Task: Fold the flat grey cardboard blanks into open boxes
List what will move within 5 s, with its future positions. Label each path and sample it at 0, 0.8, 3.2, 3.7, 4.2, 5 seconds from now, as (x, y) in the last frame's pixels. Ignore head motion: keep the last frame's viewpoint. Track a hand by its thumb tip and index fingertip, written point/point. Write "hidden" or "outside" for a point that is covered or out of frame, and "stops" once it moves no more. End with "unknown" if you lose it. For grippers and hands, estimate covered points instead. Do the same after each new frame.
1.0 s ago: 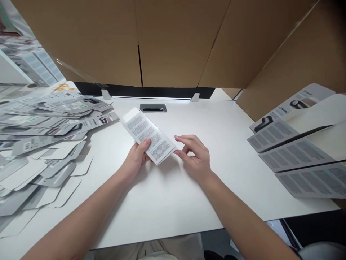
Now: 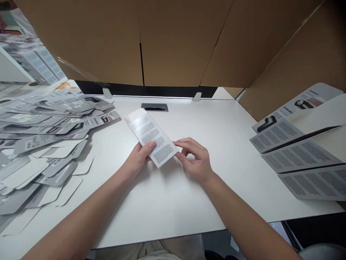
grey printed cardboard box: (152, 139) (154, 138) hidden hidden (289, 184) (289, 184)
right hand: (174, 153)/(171, 145) (169, 162)/(170, 144) unknown

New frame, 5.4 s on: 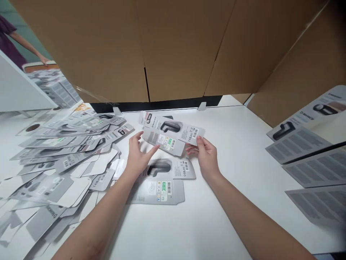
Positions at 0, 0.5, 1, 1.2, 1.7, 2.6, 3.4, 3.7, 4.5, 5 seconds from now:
grey cardboard box blank: (170, 134) (162, 136) (165, 142) (162, 143) (162, 147) (153, 149) (145, 140) (153, 142) (154, 137) (145, 142)
left hand: (157, 146)/(143, 133) (145, 136)/(145, 134) (151, 142)/(151, 140) (147, 141)/(147, 141) (148, 142)/(148, 143) (143, 146)/(153, 137) (150, 139)/(142, 136) (159, 144)/(152, 136) (147, 137)/(151, 135) (138, 135)/(148, 136)
right hand: (195, 134)/(189, 139) (197, 134)/(190, 140) (199, 139)/(188, 138) (189, 151)/(183, 144) (169, 173)/(170, 157) (167, 169)/(166, 166) (178, 149)/(181, 145) (172, 155)/(173, 158) (182, 149)/(181, 151) (174, 156)/(174, 153)

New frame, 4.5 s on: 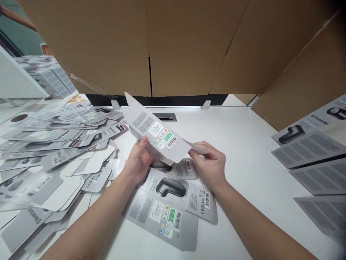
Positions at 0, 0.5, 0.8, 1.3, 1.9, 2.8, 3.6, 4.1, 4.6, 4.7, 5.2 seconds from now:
grey cardboard box blank: (157, 134) (146, 140) (161, 148) (161, 148) (167, 148) (167, 154) (145, 139) (154, 143) (149, 143) (149, 143) (163, 151)
left hand: (150, 133)/(153, 131) (139, 131)/(150, 132) (149, 136)/(169, 137) (153, 139)/(174, 144) (164, 145)/(173, 143) (156, 141)/(162, 136) (143, 142)/(153, 134) (148, 137)/(154, 134) (141, 133)/(149, 132) (142, 133)/(149, 132) (163, 150)/(168, 140)
right hand: (187, 148)/(186, 150) (179, 156)/(179, 153) (177, 161)/(177, 163) (176, 162)/(179, 172) (180, 158)/(194, 168) (187, 159)/(176, 160) (180, 153)/(184, 142) (182, 149)/(187, 151) (182, 154)/(183, 162) (180, 155)/(183, 160) (179, 162)/(187, 172)

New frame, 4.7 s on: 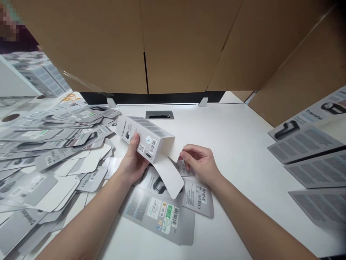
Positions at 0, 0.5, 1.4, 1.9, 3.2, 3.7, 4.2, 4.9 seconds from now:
grey cardboard box blank: (146, 141) (159, 148) (145, 135) (140, 134) (142, 135) (144, 136) (153, 139) (154, 138)
left hand: (138, 131)/(146, 130) (159, 148)/(165, 138) (141, 130)/(150, 127) (136, 130)/(141, 124) (140, 132)/(147, 125) (131, 129)/(143, 124) (156, 136)/(164, 137) (158, 137)/(165, 137)
right hand: (177, 152)/(179, 157) (176, 159)/(184, 170) (183, 142)/(184, 145) (183, 145)/(189, 156) (181, 146)/(194, 168) (171, 163)/(175, 136) (175, 161)/(182, 138) (177, 158)/(180, 137)

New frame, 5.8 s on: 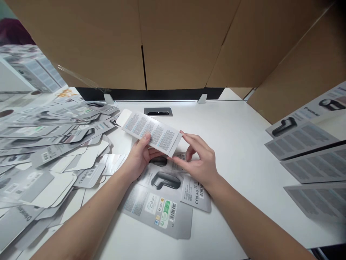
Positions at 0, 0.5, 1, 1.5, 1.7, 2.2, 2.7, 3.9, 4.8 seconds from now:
grey cardboard box blank: (152, 134) (152, 134) (153, 135) (156, 135) (156, 135) (156, 136) (158, 139) (165, 145) (297, 197)
left hand: (153, 131)/(162, 133) (159, 135)/(159, 128) (161, 137)/(162, 130) (158, 136)/(163, 136) (160, 138)/(164, 137) (159, 140)/(163, 135) (150, 135)/(166, 135) (165, 149)/(164, 138) (158, 139)/(162, 137)
right hand: (172, 155)/(178, 132) (175, 153)/(178, 133) (175, 153)/(178, 133) (174, 156)/(176, 138) (174, 154)/(176, 138) (172, 157)/(175, 140) (177, 157)/(173, 143) (191, 154)/(175, 138) (268, 206)/(275, 185)

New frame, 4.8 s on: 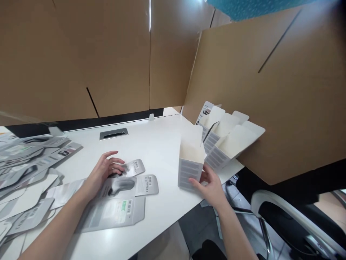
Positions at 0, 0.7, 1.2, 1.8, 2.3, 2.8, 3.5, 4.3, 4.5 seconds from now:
grey cardboard box blank: (191, 163) (195, 148) (206, 138) (206, 143) stops
flat grey cardboard blank: (116, 202) (116, 202) (116, 202) (116, 202) (116, 202) (117, 194) (121, 163) (109, 156) (107, 161)
left hand: (110, 155)/(117, 154) (114, 157)/(119, 153) (114, 158)/(118, 153) (115, 157)/(120, 154) (122, 164)/(124, 161) (122, 163)/(121, 164) (128, 169)/(121, 165) (96, 160)/(123, 150) (80, 157)/(118, 150)
right hand: (187, 176)/(193, 163) (173, 186)/(176, 172) (182, 154)/(187, 141) (189, 159)/(191, 150) (187, 161)/(186, 157) (137, 197)/(134, 173) (145, 149)/(148, 148) (139, 155)/(140, 151) (132, 168)/(131, 162)

